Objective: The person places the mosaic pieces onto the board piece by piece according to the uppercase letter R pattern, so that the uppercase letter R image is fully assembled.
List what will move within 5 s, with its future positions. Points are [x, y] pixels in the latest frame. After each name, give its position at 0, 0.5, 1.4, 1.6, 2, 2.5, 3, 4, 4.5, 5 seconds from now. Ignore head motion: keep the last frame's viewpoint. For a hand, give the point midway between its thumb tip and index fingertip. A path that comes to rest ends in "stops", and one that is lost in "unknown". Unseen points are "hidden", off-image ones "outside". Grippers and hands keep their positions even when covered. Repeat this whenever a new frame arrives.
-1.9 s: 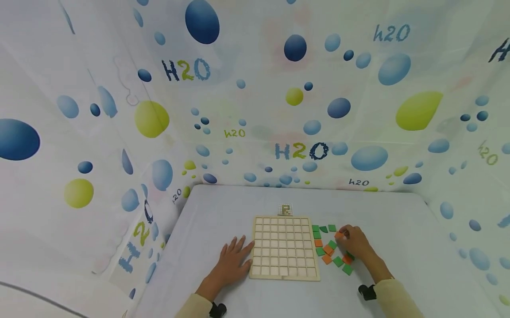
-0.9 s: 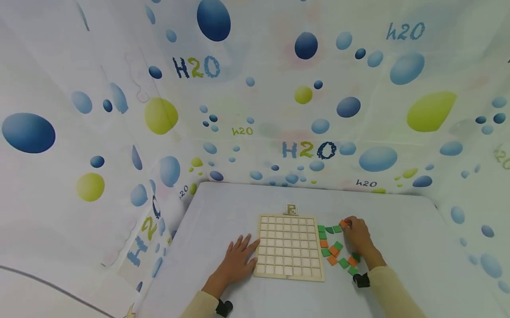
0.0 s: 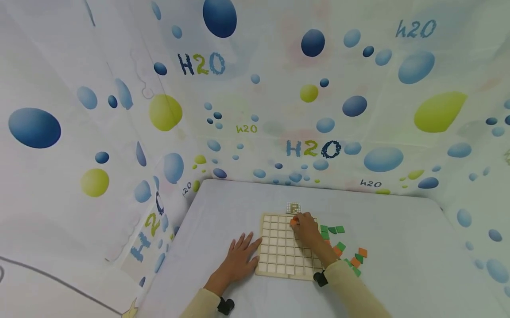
orange square tile: [293, 223] [284, 226] stops
green square tile: [339, 230] [339, 230] [339, 230] [339, 230] [339, 230] [339, 230] [340, 231] [341, 228] [325, 221] [297, 224]
right hand: [287, 222] [276, 227] [278, 231] [289, 226] [329, 224] [331, 230] [333, 232] [334, 227] [317, 220] [290, 224]

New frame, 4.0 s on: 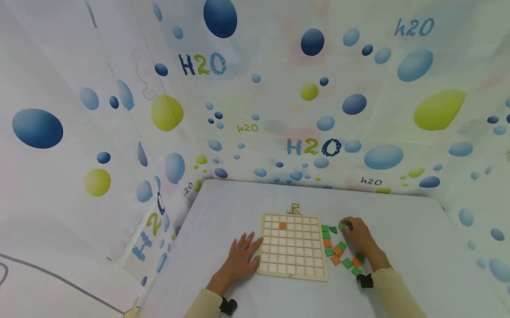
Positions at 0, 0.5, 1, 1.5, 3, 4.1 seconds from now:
green square tile: [342, 226] [326, 220] [298, 223] [291, 225] stops
orange square tile: [337, 251] [337, 251] [337, 251] [337, 251] [337, 251] [353, 239]
right hand: [335, 226] [318, 219] [291, 223] [283, 225] [331, 247] [347, 239]

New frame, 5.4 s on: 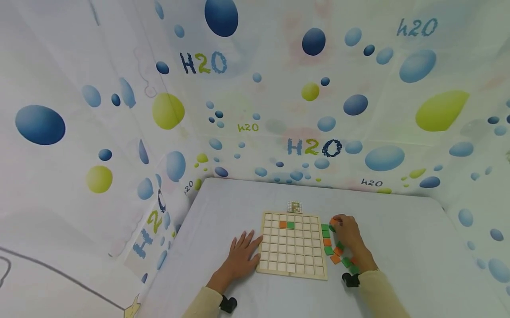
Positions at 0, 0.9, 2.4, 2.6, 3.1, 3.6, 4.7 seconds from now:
orange square tile: [335, 222] [299, 226] stops
green quarter-circle tile: [332, 229] [332, 229] [334, 228] [335, 227] [342, 229] [342, 230] [321, 220]
right hand: [329, 221] [293, 226] [326, 229] [328, 227] [334, 229] [333, 230] [311, 221]

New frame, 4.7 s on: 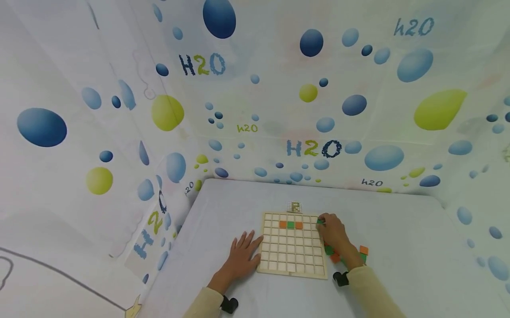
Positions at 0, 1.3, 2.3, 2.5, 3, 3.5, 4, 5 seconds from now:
green quarter-circle tile: [321, 221] [307, 226] stops
green square tile: hidden hidden [326, 224] [330, 224] [332, 225] [339, 227] [335, 224] [319, 219]
right hand: [311, 222] [307, 224] [322, 224] [324, 223] [325, 225] [332, 227] [328, 224] [311, 219]

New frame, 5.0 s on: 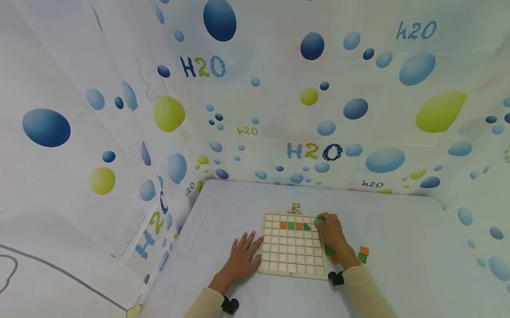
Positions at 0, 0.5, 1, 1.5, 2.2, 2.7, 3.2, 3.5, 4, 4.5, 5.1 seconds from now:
green square tile: [319, 221] [293, 227] [284, 233] stops
green square tile: [341, 245] [341, 245] [341, 245] [341, 245] [342, 244] [343, 244] [345, 240] [343, 238] [336, 232] [332, 228] [308, 235]
right hand: [311, 220] [285, 227] [276, 235] [278, 236] [312, 233] [338, 244] [338, 241] [336, 238] [330, 232] [325, 227] [301, 236]

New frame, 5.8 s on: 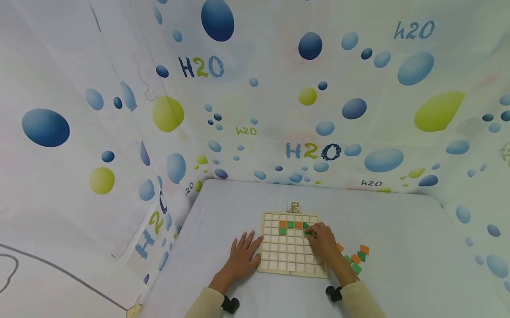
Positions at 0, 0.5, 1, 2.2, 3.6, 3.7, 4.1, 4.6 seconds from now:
orange square tile: [365, 249] [365, 249] [365, 250] [352, 243] [295, 242] [291, 243] [284, 242] [282, 241]
right hand: [300, 235] [323, 233] [359, 248] [345, 242] [287, 243] [283, 243] [276, 243] [275, 241]

